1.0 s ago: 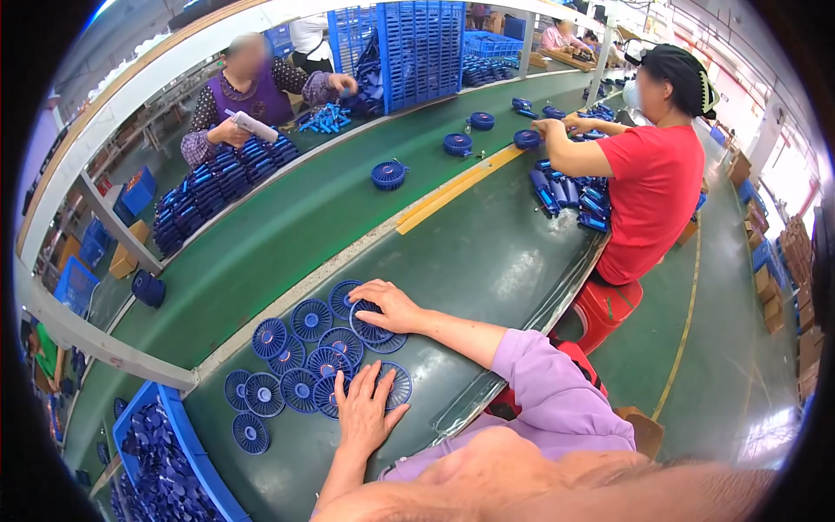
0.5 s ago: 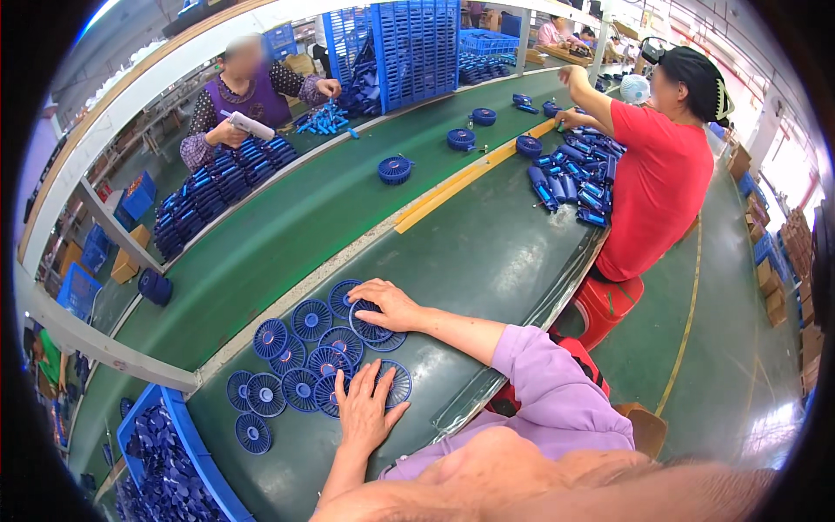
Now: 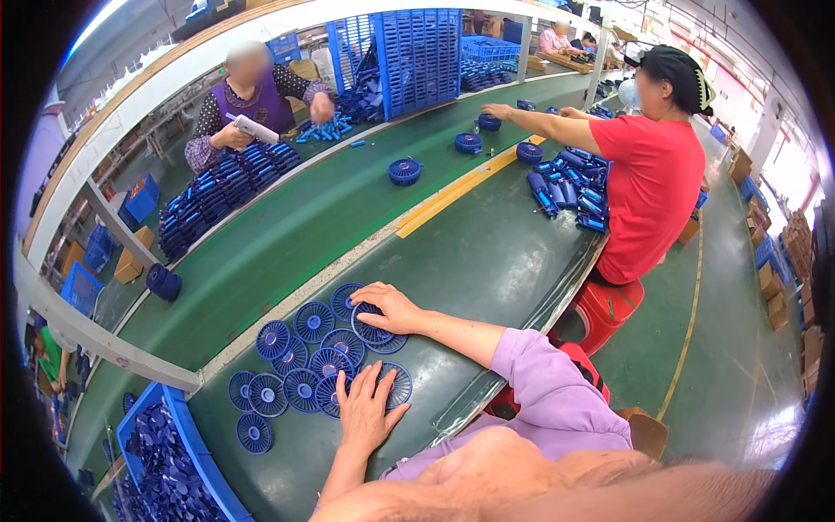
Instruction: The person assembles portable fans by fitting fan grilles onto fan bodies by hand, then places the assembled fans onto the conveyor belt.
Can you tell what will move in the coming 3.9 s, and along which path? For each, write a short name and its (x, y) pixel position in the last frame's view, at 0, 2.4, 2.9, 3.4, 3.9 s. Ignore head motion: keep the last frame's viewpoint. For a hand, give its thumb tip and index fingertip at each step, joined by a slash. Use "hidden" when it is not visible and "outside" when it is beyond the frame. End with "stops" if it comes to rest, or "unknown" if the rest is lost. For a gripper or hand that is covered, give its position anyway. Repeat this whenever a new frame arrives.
round blue fan grille: (373, 324) hidden (375, 323) (402, 261) (390, 281)

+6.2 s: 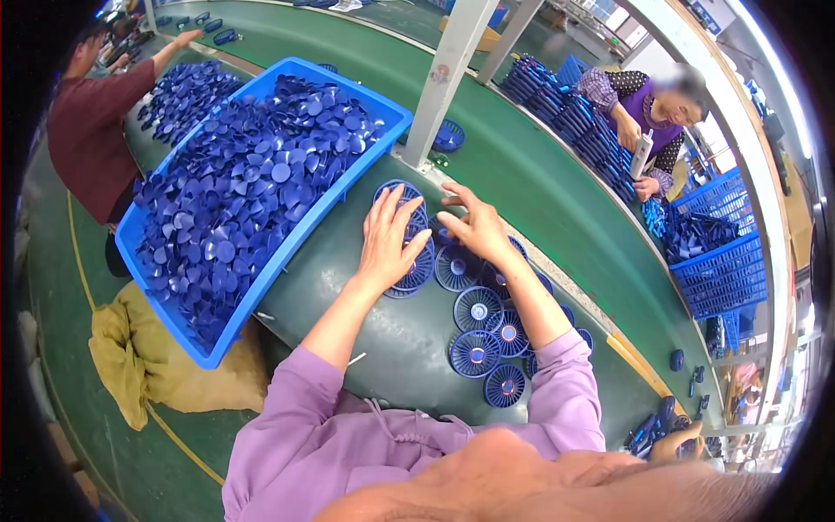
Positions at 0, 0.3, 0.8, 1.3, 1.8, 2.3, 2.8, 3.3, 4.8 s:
stack of blue fan grilles: (404, 245) (404, 251) (421, 251) (418, 247) (457, 246) (460, 262) (469, 283) stops
round blue fan grille: (457, 268) (457, 268) (453, 263) (496, 190) (499, 161) (498, 174) (514, 298) (583, 381) (695, 381)
blue fan body with blades: (446, 136) (446, 136) (446, 136) (446, 136) (487, 165) (486, 176) (477, 279) (542, 349) (693, 382)
left hand: (427, 233)/(417, 197) (415, 218)/(408, 193) (422, 231)/(421, 212) (431, 238)/(428, 217) (428, 236)/(433, 220) (431, 239)/(437, 222) (408, 220)/(439, 213) (455, 268)/(468, 235) (504, 392)/(515, 386)
right hand: (441, 220)/(447, 188) (481, 231)/(486, 211) (435, 285)/(443, 238) (494, 185)/(499, 167) (480, 147)/(487, 137) (465, 175)/(492, 157) (422, 293)/(469, 228) (473, 323)/(494, 241) (582, 340)/(579, 335)

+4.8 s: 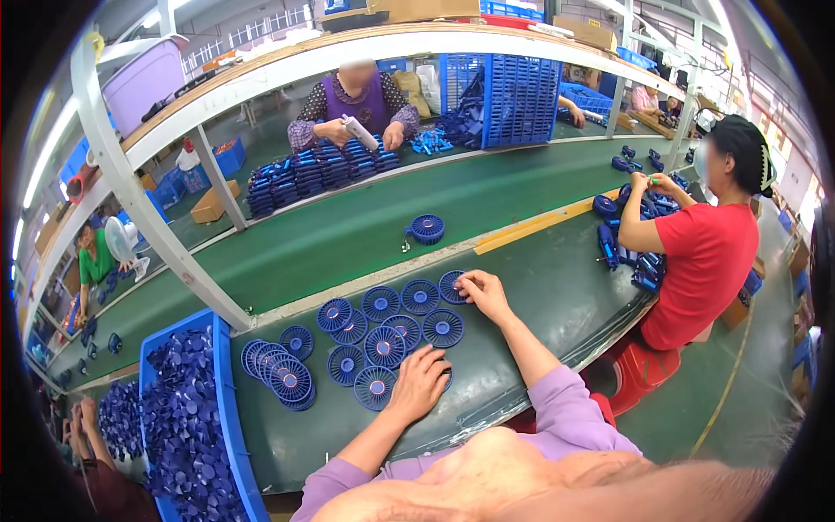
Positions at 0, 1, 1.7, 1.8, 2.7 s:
left hand: (447, 377)/(447, 365) (452, 395)/(449, 369) unknown

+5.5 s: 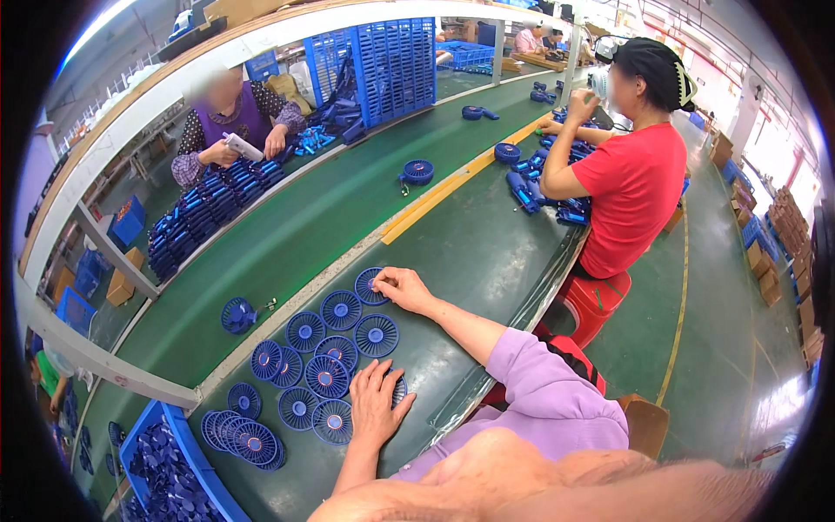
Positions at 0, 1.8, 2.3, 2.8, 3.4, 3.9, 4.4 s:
round blue fan grille: (373, 286) (373, 286) (373, 286) (373, 286) (373, 286) (378, 279) (320, 245)
blue fan body with blades: (237, 315) (237, 315) (237, 315) (237, 315) (237, 315) (237, 315) (318, 250)
right hand: (377, 285)/(375, 286) (377, 285)/(374, 287) (376, 286)/(375, 286) (378, 285)/(376, 285) (385, 280)/(381, 279) (383, 297)/(375, 266) (320, 267)/(313, 236)

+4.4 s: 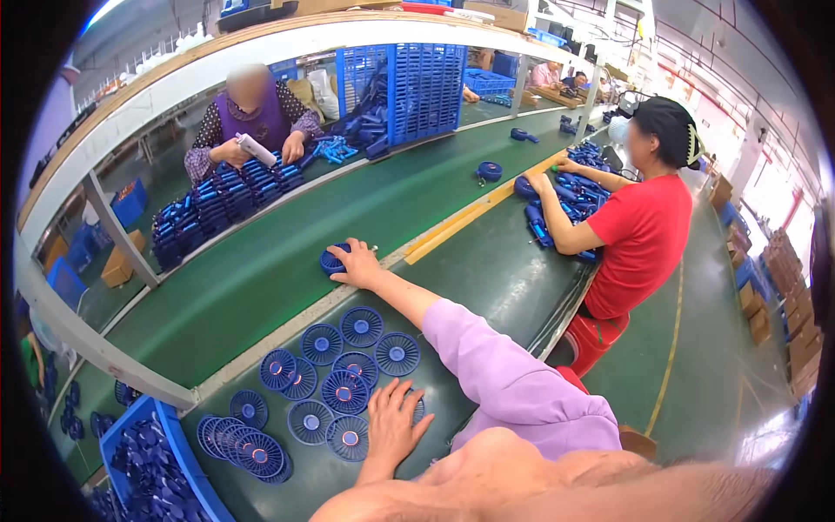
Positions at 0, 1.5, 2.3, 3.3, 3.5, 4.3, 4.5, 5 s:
round blue fan grille: (337, 257) (285, 339) (276, 366) (265, 355) (286, 303) (413, 202) stops
blue fan body with blades: (335, 262) (284, 355) (276, 377) (263, 362) (286, 309) (417, 206) stops
left hand: (430, 417)/(420, 394) (277, 375)/(258, 336) (269, 389)/(256, 360) (251, 366)/(258, 345) (305, 343)/(288, 330) outside outside outside
right hand: (333, 279)/(329, 247) (307, 394)/(270, 317) (299, 415)/(263, 343) (289, 389)/(261, 343) (295, 325)/(280, 299) (362, 322)/(354, 298) (367, 290)/(365, 278) (359, 316)/(348, 302)

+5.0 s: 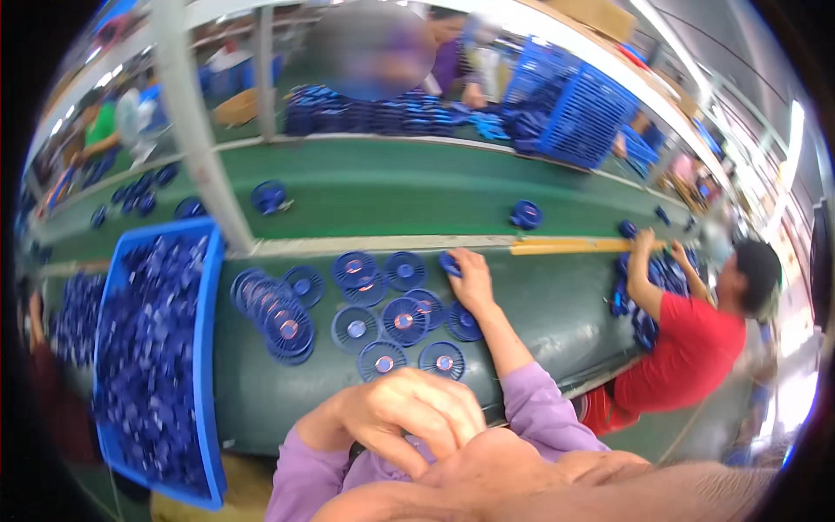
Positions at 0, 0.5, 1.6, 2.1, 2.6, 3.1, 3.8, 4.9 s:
round blue fan grille: (451, 265) (452, 267) (455, 265) (456, 253) (438, 270) (447, 275) (490, 219) (484, 208)
blue fan body with blades: (269, 197) (269, 197) (332, 215) (410, 241) (450, 273) (459, 279) (490, 222) (483, 212)
blue fan body with blades: hidden hidden hidden (275, 217) (275, 217) (275, 217) (275, 217) (265, 189)
left hand: (418, 490)/(446, 462) (316, 220)/(317, 195) (306, 215)/(302, 209) (374, 247)/(374, 232) (387, 245)/(412, 242) (401, 266)/(408, 245) (377, 240)/(363, 220) (255, 195)/(251, 177)
right hand: (452, 270)/(451, 253) (434, 281)/(447, 250) (432, 280)/(446, 250) (427, 272)/(446, 230) (411, 298)/(425, 247) (441, 299)/(429, 245) (479, 227)/(496, 209) (400, 292)/(403, 264)

